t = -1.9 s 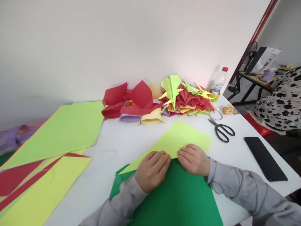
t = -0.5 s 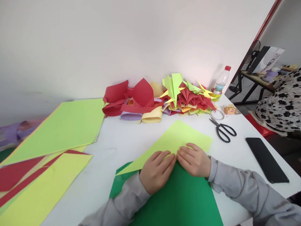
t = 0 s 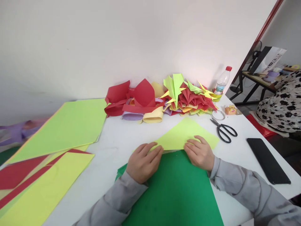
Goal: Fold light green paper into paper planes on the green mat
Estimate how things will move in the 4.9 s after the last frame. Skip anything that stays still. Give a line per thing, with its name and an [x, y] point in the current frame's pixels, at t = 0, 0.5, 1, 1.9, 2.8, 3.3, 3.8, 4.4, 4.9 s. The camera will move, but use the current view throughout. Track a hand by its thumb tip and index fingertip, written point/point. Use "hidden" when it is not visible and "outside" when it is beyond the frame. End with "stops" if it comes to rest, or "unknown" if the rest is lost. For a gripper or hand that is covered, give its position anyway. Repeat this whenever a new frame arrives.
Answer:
light green paper sheet with folds: [181, 135] [185, 132] [185, 131] [174, 140] [173, 131] [173, 132] [168, 141] [184, 170] [173, 176]
left hand: [161, 152]/[165, 152] [140, 140]/[144, 141] [140, 140]/[142, 138] [166, 160]/[173, 158] [137, 142]/[141, 140] [120, 136]/[122, 137] [171, 163]/[176, 159] [164, 168]/[171, 178] [156, 163]/[153, 174]
right hand: [186, 150]/[183, 149] [191, 144]/[186, 144] [191, 143]/[186, 143] [183, 155]/[180, 154] [194, 147]/[192, 147] [198, 146]/[198, 149] [185, 168]/[187, 169] [204, 134]/[199, 132] [193, 153]/[189, 149]

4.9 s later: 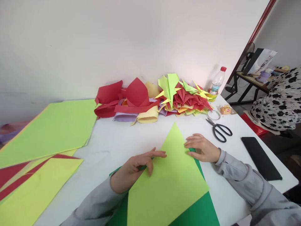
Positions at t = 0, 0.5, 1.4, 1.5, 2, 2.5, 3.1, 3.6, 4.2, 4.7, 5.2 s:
light green paper sheet with folds: [168, 179] [173, 170] [172, 158] [173, 154] [171, 149] [171, 140] [171, 142] [177, 158] [173, 157] [176, 150] [177, 147]
left hand: [151, 166]/[147, 177] [151, 182]/[158, 176] [140, 174]/[143, 178] [142, 169]/[144, 175] [147, 162]/[149, 162] [149, 155]/[152, 151] [138, 153]/[141, 154] [151, 166]/[159, 169] [154, 173]/[158, 173] [152, 179]/[158, 178] unknown
right hand: [188, 154]/[185, 150] [188, 151]/[187, 146] [194, 158]/[184, 153] [198, 163]/[185, 153] [187, 159]/[184, 151] [192, 141]/[190, 145] [193, 147]/[190, 143] [197, 152]/[192, 147] [188, 166]/[174, 166] [178, 169]/[182, 173] [172, 145]/[177, 148]

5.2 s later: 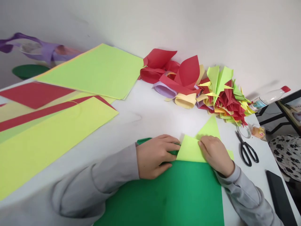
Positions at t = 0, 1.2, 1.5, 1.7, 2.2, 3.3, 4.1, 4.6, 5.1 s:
light green paper sheet with folds: [202, 146] [201, 144] [200, 145] [200, 145] [200, 144] [200, 145] [202, 146] [197, 156] [198, 151]
right hand: [199, 142]/[201, 147] [198, 140]/[201, 146] [198, 139]/[201, 145] [198, 139]/[201, 145] [198, 139]/[201, 145] [198, 139]/[200, 145] [204, 144]/[204, 149] [197, 178]/[201, 186] [196, 162]/[198, 170]

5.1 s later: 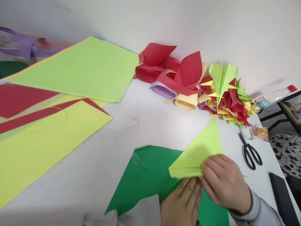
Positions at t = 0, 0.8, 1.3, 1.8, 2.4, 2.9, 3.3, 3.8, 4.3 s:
light green paper sheet with folds: [201, 156] [197, 151] [196, 151] [196, 150] [202, 152] [199, 148] [197, 146] [200, 145] [199, 143]
left hand: [198, 224]/[200, 196] [197, 207]/[200, 181] [197, 208]/[201, 180] [192, 210]/[196, 174] [186, 203]/[192, 169] unknown
right hand: [201, 172]/[203, 180] [193, 147]/[198, 149] [193, 146]/[197, 148] [190, 147]/[195, 147] [223, 146]/[217, 148] [214, 148]/[212, 148] [214, 144]/[212, 140] [213, 145]/[216, 139] [212, 144]/[213, 139]

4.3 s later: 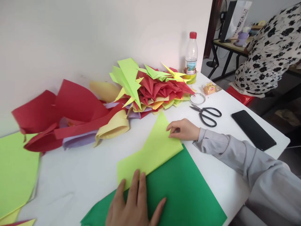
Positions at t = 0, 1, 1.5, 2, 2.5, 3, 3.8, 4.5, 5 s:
left hand: [162, 201]/[143, 174] [172, 177]/[174, 153] [171, 176]/[174, 153] stops

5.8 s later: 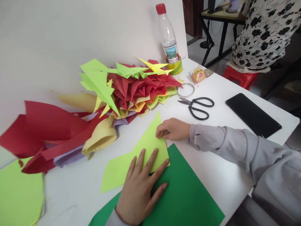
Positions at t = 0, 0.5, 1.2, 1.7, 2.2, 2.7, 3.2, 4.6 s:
left hand: [162, 181]/[169, 160] [162, 181]/[170, 160] [163, 181]/[169, 159] [163, 181]/[168, 160] [163, 184]/[170, 163] [166, 183]/[172, 162] [170, 186]/[174, 163] [172, 190]/[167, 162]
right hand: [165, 136]/[158, 140] [160, 132]/[154, 135] [164, 136]/[156, 138] [162, 141]/[156, 139] [162, 141]/[156, 139] [162, 141]/[156, 139] [161, 134]/[157, 138] [166, 166]/[161, 158]

